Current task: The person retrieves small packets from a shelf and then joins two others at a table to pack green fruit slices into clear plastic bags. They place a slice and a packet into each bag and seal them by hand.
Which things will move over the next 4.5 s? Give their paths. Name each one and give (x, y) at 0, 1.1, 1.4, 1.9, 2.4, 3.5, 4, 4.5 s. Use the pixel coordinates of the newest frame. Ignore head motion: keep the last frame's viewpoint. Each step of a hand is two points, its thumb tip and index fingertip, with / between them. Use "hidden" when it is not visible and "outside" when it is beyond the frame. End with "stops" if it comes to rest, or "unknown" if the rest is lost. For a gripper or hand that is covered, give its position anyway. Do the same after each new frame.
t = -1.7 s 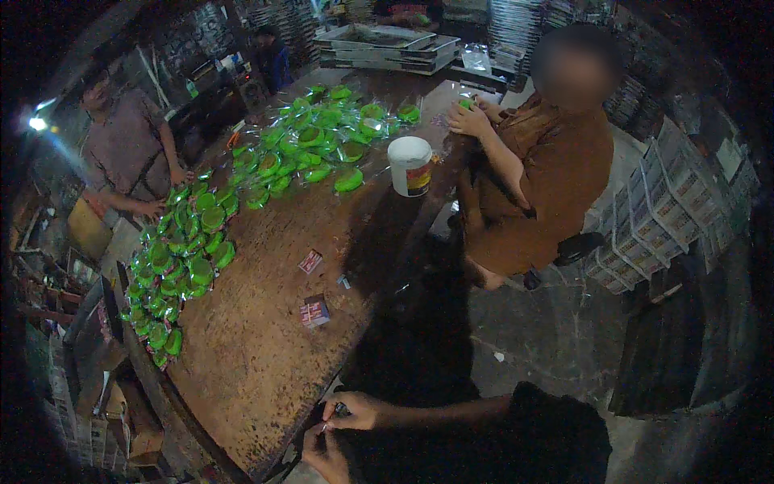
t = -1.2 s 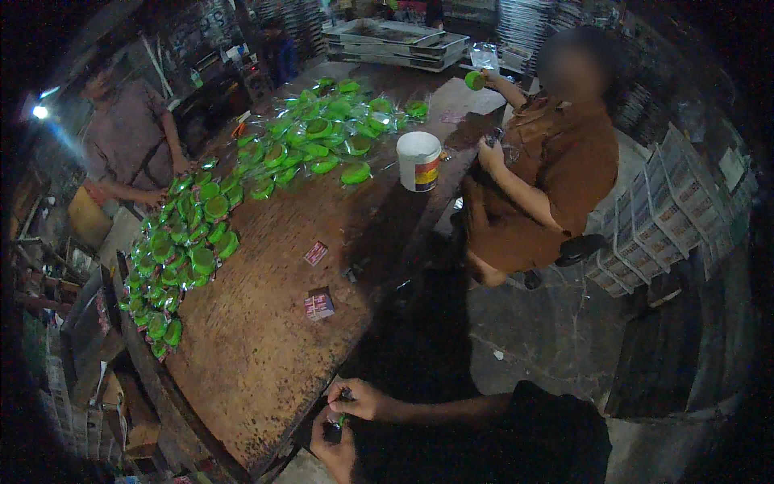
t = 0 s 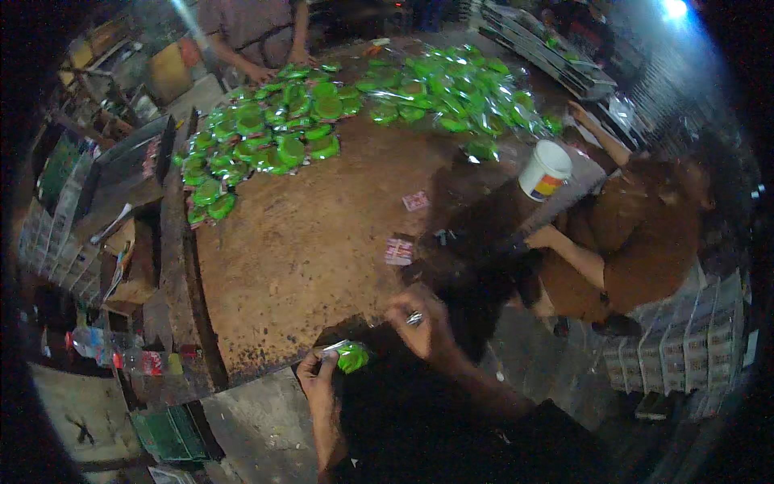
green slice in clear bag: (351, 357) (351, 339) (350, 338) (369, 354) (381, 356) (375, 367) (374, 370) (400, 350)
small orange and metal stapler: (415, 318) hidden hidden hidden (413, 341) (395, 351) (395, 348) (419, 333)
small pink and white paper label: hidden hidden (416, 203) (418, 208) (369, 333) (360, 352) (363, 352) (393, 340)
left hand: (332, 355)/(331, 355) (332, 332)/(333, 337) (332, 333)/(333, 333) (350, 351)/(348, 348) (361, 347)/(357, 345) (360, 354)/(357, 346) (363, 355)/(359, 352) (393, 345)/(390, 341)
right hand: (390, 312)/(393, 301) (423, 203)/(422, 202) (420, 206)/(420, 196) (428, 225)/(429, 222) (381, 337)/(386, 332) (372, 349)/(374, 343) (373, 352)/(374, 344) (413, 304)/(404, 329)

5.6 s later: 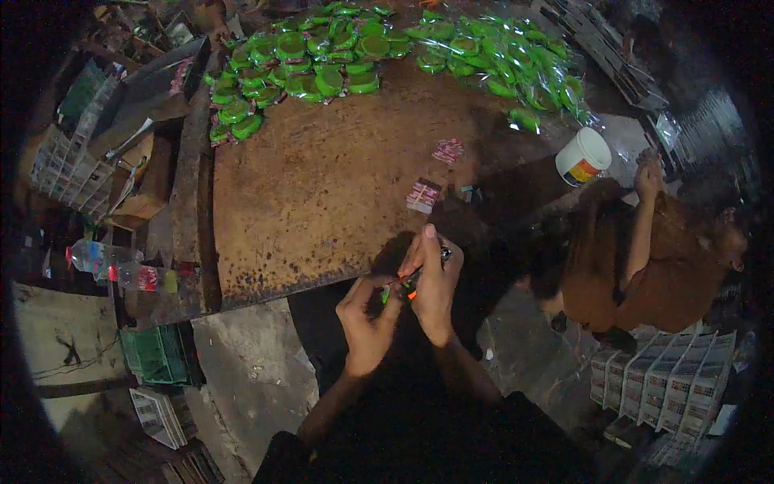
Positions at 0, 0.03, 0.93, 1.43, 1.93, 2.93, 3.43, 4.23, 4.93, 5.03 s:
green slice in clear bag: (388, 294) (387, 295) (343, 207) (284, 110) stops
green slice in clear bag: (431, 63) (431, 63) (431, 63) (431, 63) (413, 69) (357, 287) (370, 267) (366, 279) (369, 283) (376, 286)
small orange and metal stapler: (426, 269) (425, 269) (447, 259) hidden hidden (414, 271) (411, 263) (402, 286) (413, 281) (413, 279)
small pink and white paper label: (397, 287) (396, 287) (304, 164) (274, 122) (274, 122) hidden hidden hidden hidden hidden
left hand: (394, 291)/(388, 285) (394, 291)/(388, 285) (312, 188)/(311, 186) (357, 165)/(332, 151) (355, 164)/(334, 148) (337, 252)/(354, 250) (331, 257)/(334, 233) (354, 260)/(374, 265) (378, 278)/(373, 267) (378, 279)/(373, 268)
right hand: (432, 228)/(415, 262) (430, 227)/(413, 262) (473, 222)/(457, 237) (439, 113)/(437, 111) (413, 87)/(417, 69) (381, 258)/(384, 259) (379, 258)/(383, 238) (375, 284)/(381, 261) (390, 264)/(391, 258) (387, 270)/(385, 267)

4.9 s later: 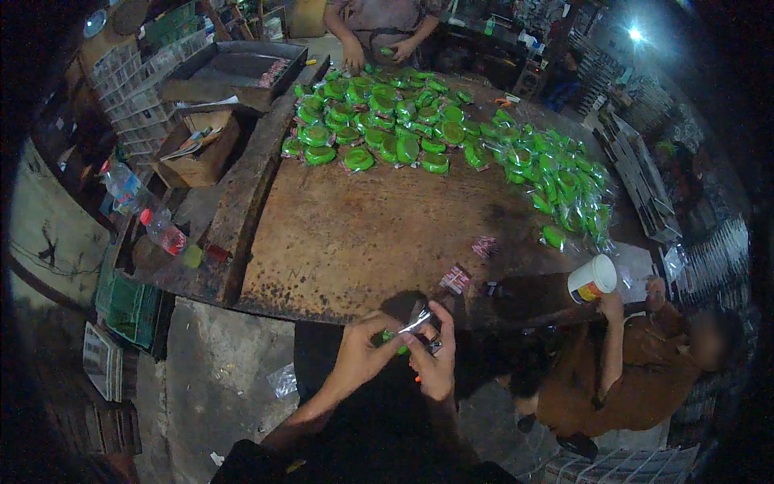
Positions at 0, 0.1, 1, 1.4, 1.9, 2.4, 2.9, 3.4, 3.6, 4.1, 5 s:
green slice in clear bag: (398, 339) (400, 344) (400, 354) (392, 355) (377, 349) (371, 326) (366, 325) (368, 324) (370, 325) (369, 324) (403, 343)
small orange and metal stapler: (431, 350) (428, 348) (428, 353) (424, 351) (403, 348) (453, 301) hidden hidden hidden hidden hidden
small pink and white paper label: hidden hidden hidden hidden hidden hidden hidden hidden hidden (484, 251) (416, 325)
left hand: (403, 338)/(400, 327) (400, 338)/(397, 328) (393, 348)/(399, 336) (392, 339)/(391, 326) (377, 335)/(377, 327) (361, 306)/(360, 309) (356, 305)/(354, 311) (359, 302)/(360, 308) (362, 305)/(359, 312) (365, 304)/(363, 308) (404, 330)/(405, 317)
right hand: (416, 330)/(418, 325) (408, 334)/(408, 331) (412, 335)/(413, 331) (403, 334)/(403, 331) (385, 339)/(389, 332) (435, 289)/(438, 284) (481, 251)/(483, 240) (479, 260)/(490, 245) (482, 261)/(491, 246) (488, 254)/(491, 249) (432, 319)/(426, 320)

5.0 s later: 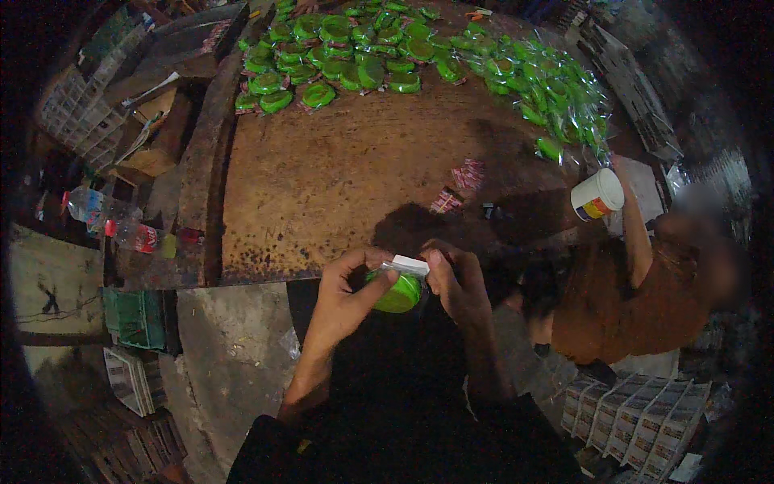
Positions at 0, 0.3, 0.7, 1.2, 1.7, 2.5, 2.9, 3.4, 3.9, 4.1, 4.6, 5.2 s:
green slice in clear bag: (395, 290) (401, 299) (397, 302) (396, 295) (408, 296) (394, 314) (326, 203) (307, 100) stops
green slice in clear bag: (548, 149) (548, 149) (548, 149) (548, 149) (548, 149) (548, 149) (548, 149) (548, 149) (548, 149) (548, 149) (545, 149) (406, 223)
small orange and metal stapler: hidden hidden (444, 312) (443, 300) (455, 294) (460, 282) (454, 276) (483, 182) hidden hidden hidden hidden
small pink and white paper label: (409, 265) (415, 270) (401, 280) (402, 280) (423, 289) (392, 293) (358, 202) (323, 104) (323, 104) (323, 104) (323, 104) hidden
left hand: (393, 276)/(392, 260) (396, 279)/(393, 270) (397, 285)/(395, 274) (399, 292)/(393, 281) (420, 297)/(419, 284) (397, 299)/(401, 294) (294, 198)/(297, 190) (367, 216)/(349, 190) (368, 217)/(346, 190) (366, 219)/(348, 188) (365, 216)/(346, 187) (337, 227)/(368, 223)
right hand: (424, 257)/(417, 259) (417, 280)/(421, 269) (409, 292)/(411, 278) (412, 286)/(419, 277) (474, 259)/(461, 264) (481, 243)/(460, 266) (444, 246)/(438, 269) (471, 178)/(472, 169) (469, 125)/(471, 121) (457, 140)/(458, 138) (536, 148)/(552, 148) (404, 256)/(410, 233)

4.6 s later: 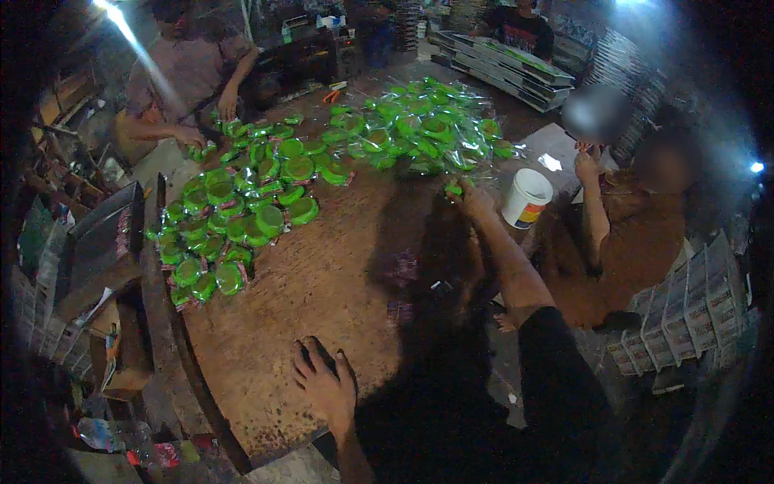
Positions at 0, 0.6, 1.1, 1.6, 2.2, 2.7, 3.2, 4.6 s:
green slice in clear bag: (456, 190) (374, 369) (384, 416) (392, 423) (390, 424) (400, 439) (400, 434) (398, 429)
small orange and metal stapler: hidden hidden (407, 396) (416, 387) (436, 367) (422, 390) (408, 410) (413, 399)
left hand: (336, 356)/(306, 341) (319, 382)/(343, 362) (359, 415)/(341, 402) (341, 415)/(339, 408) (375, 398)/(395, 394) (379, 407)/(377, 398) (378, 425)/(374, 419) (389, 428)/(384, 420)
right hand: (448, 193)/(462, 182) (387, 384)/(380, 364) (386, 397)/(383, 386) (386, 388)/(380, 387) (409, 368)/(416, 360) (406, 398)/(405, 392) (386, 419)/(384, 411) (391, 411)/(393, 405)

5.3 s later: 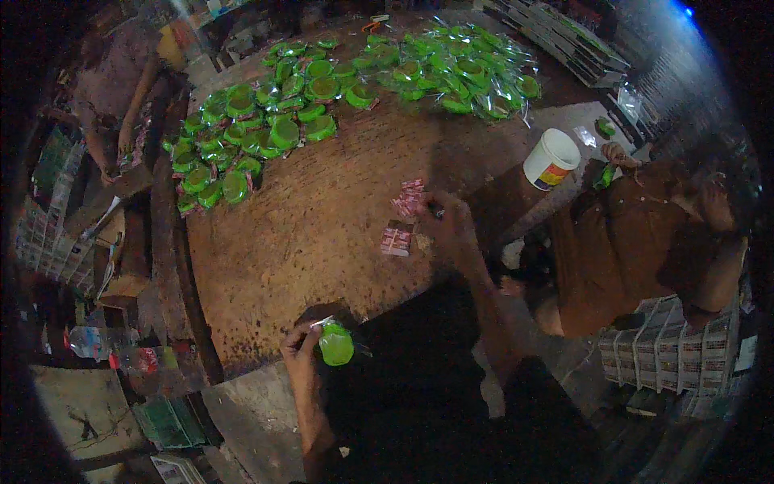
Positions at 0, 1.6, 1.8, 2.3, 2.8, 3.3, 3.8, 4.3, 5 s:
green slice in clear bag: (336, 344) (339, 344) (341, 342) (383, 348) (377, 348) (394, 328) (355, 307) (243, 119) (243, 119)
small orange and metal stapler: (437, 212) hidden hidden (422, 338) (408, 334) (426, 313) (441, 287) hidden hidden
small pink and white paper label: hidden (413, 182) (398, 205) (376, 334) (372, 324) (404, 320) (338, 275) hidden hidden
left hand: (316, 329)/(315, 327) (321, 330)/(322, 331) (326, 331)/(325, 321) (371, 335)/(364, 317) (366, 331)/(363, 326) (397, 327)/(396, 320) (341, 278)/(344, 275) (337, 266)/(306, 243) (350, 262)/(302, 239)
right hand: (423, 209)/(425, 204) (416, 184)/(418, 172) (411, 209)/(409, 198) (383, 332)/(381, 322) (375, 328)/(377, 313) (434, 273)/(418, 296) (456, 247)/(441, 266) (421, 155)/(418, 142) (400, 129)/(398, 110)

